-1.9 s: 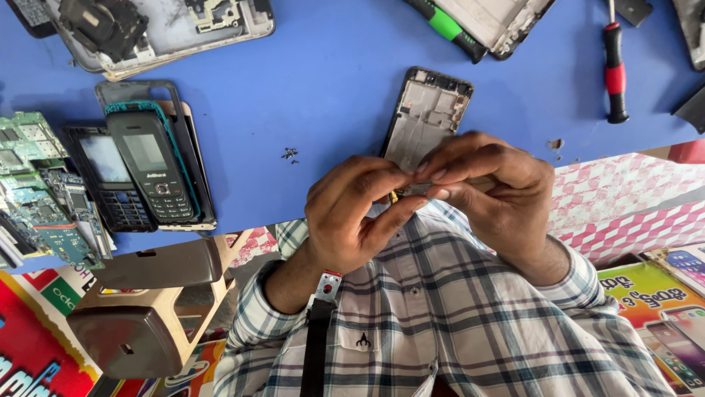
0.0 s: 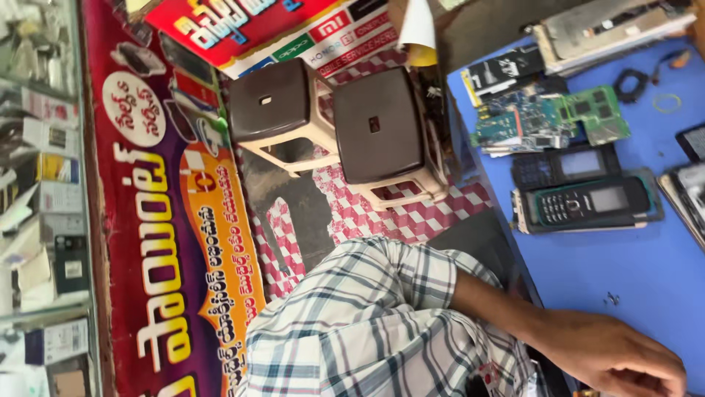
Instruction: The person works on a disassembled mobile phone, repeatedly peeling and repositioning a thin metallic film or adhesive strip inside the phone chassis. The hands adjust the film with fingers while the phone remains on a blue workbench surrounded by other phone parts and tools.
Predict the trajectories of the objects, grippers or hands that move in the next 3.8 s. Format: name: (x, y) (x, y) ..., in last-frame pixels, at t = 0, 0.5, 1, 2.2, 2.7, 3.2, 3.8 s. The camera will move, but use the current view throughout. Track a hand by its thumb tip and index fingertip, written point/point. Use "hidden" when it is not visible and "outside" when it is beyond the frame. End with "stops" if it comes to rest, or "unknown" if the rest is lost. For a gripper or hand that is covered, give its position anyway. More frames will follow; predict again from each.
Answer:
small thin metallic strip: hidden hidden hidden hidden outside (661, 393) (655, 394)
left hand: outside outside outside (654, 371)/(666, 371) outside/(650, 373) (631, 392)/(650, 373) (632, 389)/(633, 361)

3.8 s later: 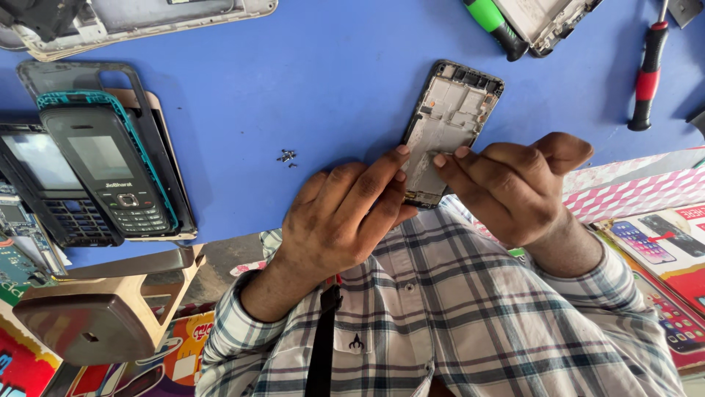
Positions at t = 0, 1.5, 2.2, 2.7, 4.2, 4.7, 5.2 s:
small thin metallic strip: (436, 153) (431, 157) (432, 157) (428, 162) stops
right hand: (444, 184)/(439, 158) (446, 180)/(437, 159) (447, 177)/(440, 155) (444, 183)/(433, 164) (448, 158)/(438, 160) (440, 159)/(436, 157) (441, 156)/(435, 159)

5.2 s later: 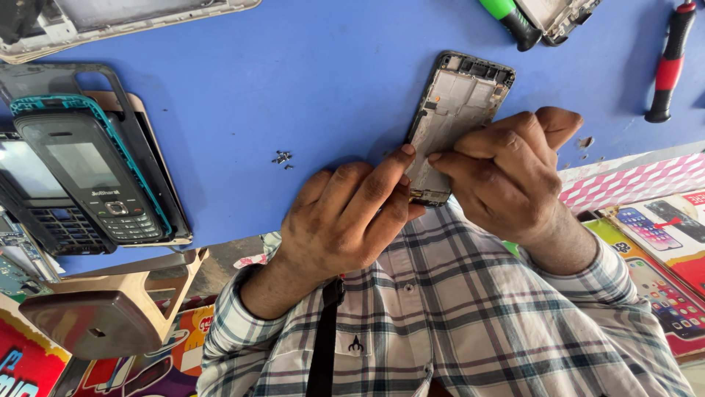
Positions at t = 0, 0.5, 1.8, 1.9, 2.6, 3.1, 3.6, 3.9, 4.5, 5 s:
small thin metallic strip: (427, 157) (428, 159) (419, 189) (426, 181) (429, 180) (425, 183) (428, 182) (430, 178) (423, 187) (419, 189)
right hand: (446, 152)/(440, 156) (444, 156)/(442, 159) (432, 187)/(432, 191) (430, 188)/(432, 191) (432, 187)/(439, 187) (430, 195)/(431, 187) (435, 195)/(431, 183) (436, 196)/(432, 182) (434, 191)/(430, 188) (427, 193)/(426, 189)

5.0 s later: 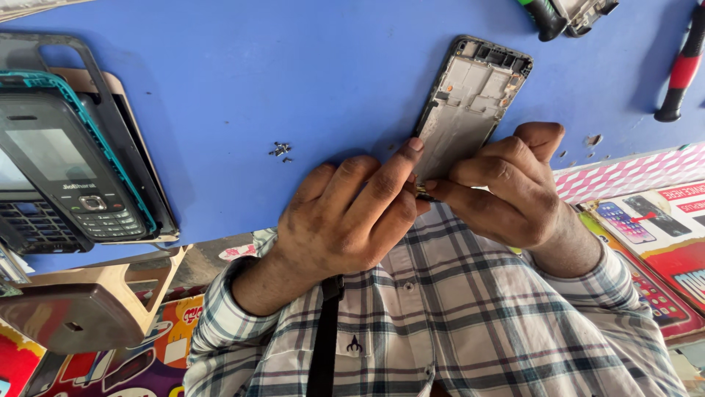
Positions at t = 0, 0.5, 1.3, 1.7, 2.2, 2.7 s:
grey phone chassis with black rim: (468, 117) (465, 121) (466, 124) (466, 127) (453, 123) (453, 116)
small thin metallic strip: (424, 183) (426, 179) (503, 158) (535, 137) (504, 126) (486, 109)
left hand: (427, 198)/(391, 187) (434, 200)/(392, 187) (433, 203)/(400, 179) (436, 203)/(401, 181) (462, 196)/(422, 127) (461, 190)/(438, 131)
right hand: (432, 187)/(432, 183) (434, 177)/(436, 178) (529, 130)/(528, 148) (569, 104)/(562, 125) (536, 89)/(527, 106) (508, 95)/(512, 98)

